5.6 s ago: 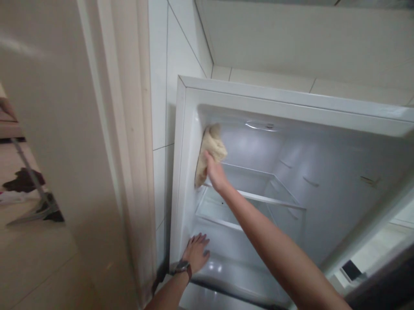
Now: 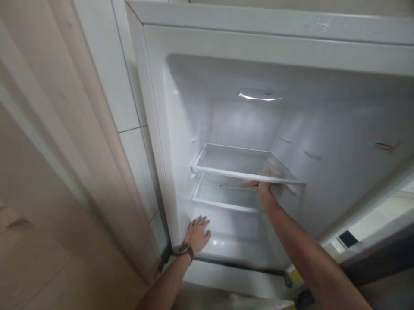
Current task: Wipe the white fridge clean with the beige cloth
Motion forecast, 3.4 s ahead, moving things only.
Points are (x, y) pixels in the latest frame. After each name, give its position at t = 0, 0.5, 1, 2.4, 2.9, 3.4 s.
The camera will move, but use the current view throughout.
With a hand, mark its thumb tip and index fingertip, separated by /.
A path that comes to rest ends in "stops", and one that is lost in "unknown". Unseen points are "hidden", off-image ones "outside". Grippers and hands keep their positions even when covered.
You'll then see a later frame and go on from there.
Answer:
beige patterned cloth: hidden (212, 164) (211, 174) (228, 199) (256, 172) (213, 181)

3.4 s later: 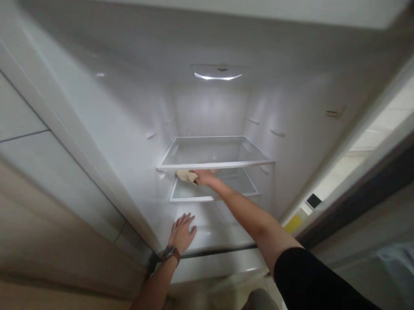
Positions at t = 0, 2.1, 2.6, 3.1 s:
beige patterned cloth: (190, 176) (239, 276) (274, 194) (231, 154)
right hand: (195, 181)/(190, 173) (247, 249)/(239, 248) (289, 195)/(287, 184) (210, 160)/(210, 151)

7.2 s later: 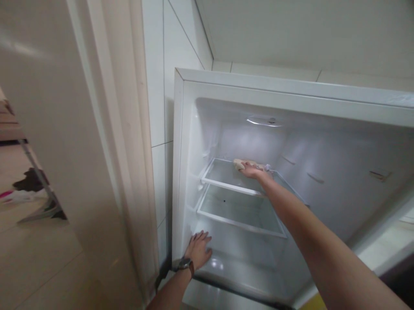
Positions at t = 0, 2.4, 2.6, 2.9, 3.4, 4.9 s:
beige patterned cloth: (252, 166) (252, 181) (253, 181) (253, 182) (257, 185) (254, 219)
right hand: (239, 169)/(240, 164) (240, 197)/(239, 180) unknown

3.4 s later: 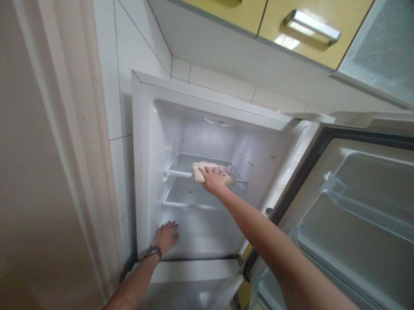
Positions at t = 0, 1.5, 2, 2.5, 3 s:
beige patterned cloth: (213, 173) (213, 201) stops
right hand: (202, 183)/(199, 170) (204, 212)/(200, 201) (206, 207)/(200, 201) stops

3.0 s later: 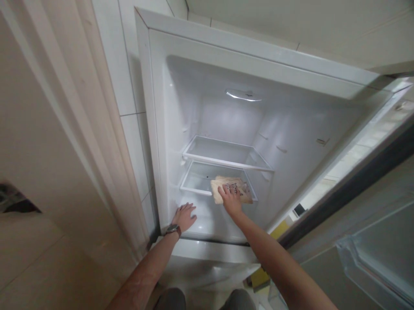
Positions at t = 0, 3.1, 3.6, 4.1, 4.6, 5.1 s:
beige patterned cloth: (232, 190) hidden (209, 181) (210, 235) (231, 225) (225, 213)

